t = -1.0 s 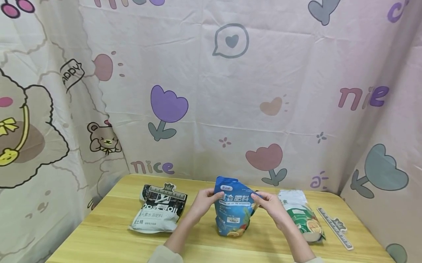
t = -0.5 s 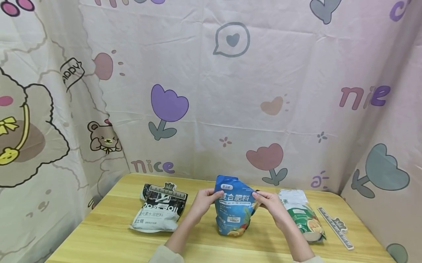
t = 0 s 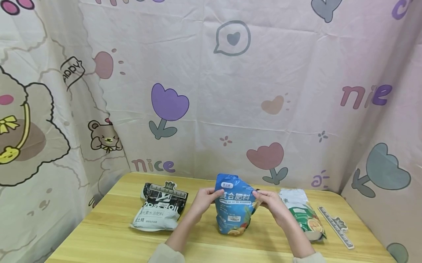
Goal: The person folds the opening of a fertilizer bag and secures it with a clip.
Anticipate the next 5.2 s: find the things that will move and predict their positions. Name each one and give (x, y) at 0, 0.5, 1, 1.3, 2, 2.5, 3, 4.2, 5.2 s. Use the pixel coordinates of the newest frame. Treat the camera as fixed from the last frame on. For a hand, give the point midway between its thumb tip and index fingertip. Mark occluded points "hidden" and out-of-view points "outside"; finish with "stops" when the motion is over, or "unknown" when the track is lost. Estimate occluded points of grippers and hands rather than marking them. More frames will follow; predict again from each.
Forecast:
blue fertilizer bag: (235, 206) (235, 207) (234, 210) (234, 212) (234, 215) stops
left hand: (220, 193) (219, 186) (230, 196) (230, 197) (228, 200) (228, 208) (228, 207) (230, 205) (225, 205)
right hand: (248, 197) (248, 191) (238, 197) (237, 198) (237, 200) (231, 205) (231, 206) (231, 205) (239, 205)

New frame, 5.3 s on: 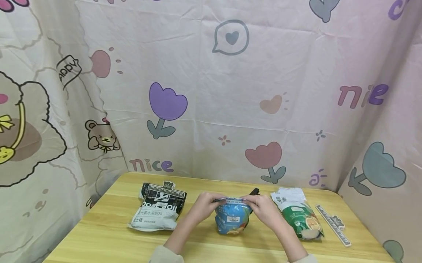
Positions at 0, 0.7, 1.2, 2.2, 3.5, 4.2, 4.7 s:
left hand: (223, 204) (220, 199) (226, 200) (228, 198) (219, 199) (217, 198) (214, 199)
right hand: (238, 204) (246, 201) (239, 200) (237, 200) (246, 201) (249, 202) (253, 205)

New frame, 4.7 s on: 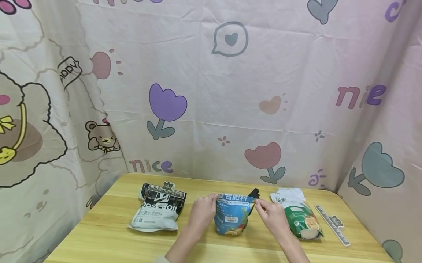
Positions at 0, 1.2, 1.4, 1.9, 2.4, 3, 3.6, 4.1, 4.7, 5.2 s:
left hand: (213, 199) (226, 211) (226, 211) (227, 211) (227, 211) (226, 206) stops
right hand: (252, 205) (230, 210) (230, 210) (230, 210) (230, 210) (230, 208) (231, 207) (232, 206) stops

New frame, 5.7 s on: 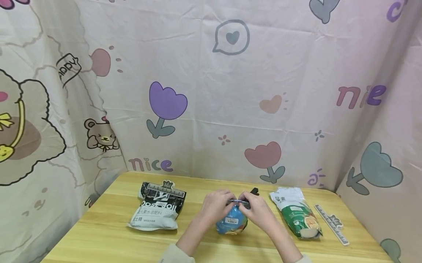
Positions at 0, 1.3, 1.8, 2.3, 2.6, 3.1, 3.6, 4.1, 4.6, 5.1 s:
left hand: (232, 204) (232, 203) (231, 204) (229, 205) (227, 201) (230, 205) (233, 204) (229, 204) (222, 202) (216, 201)
right hand: (236, 206) (237, 205) (235, 205) (234, 206) (235, 202) (235, 207) (236, 206) (240, 204) (246, 205) (249, 205)

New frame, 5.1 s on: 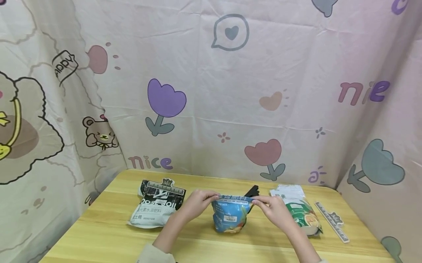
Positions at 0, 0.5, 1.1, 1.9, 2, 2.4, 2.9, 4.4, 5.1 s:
black bag clip: (252, 193) (252, 193) (252, 193) (252, 193) (252, 193) (252, 193) (252, 194) (256, 188) (253, 177)
left hand: (215, 199) (226, 201) (226, 199) (220, 199) stops
right hand: (248, 203) (234, 200) (233, 200) (240, 202) (242, 203) (250, 187) (254, 189) (258, 189) (256, 173)

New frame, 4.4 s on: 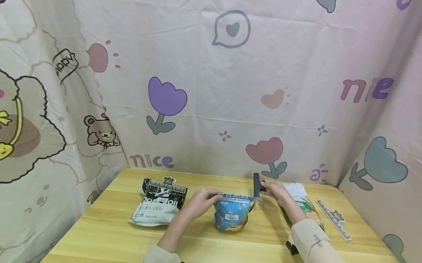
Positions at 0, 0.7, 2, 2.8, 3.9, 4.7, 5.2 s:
black bag clip: (257, 186) (254, 175) (242, 185) (229, 193) (236, 195) (237, 195) (236, 183)
left hand: (219, 198) (219, 198) (219, 198) (218, 200) (216, 202) (219, 216) (221, 209)
right hand: (259, 187) (258, 172) (243, 185) (233, 192) (240, 197) (243, 216) (241, 208)

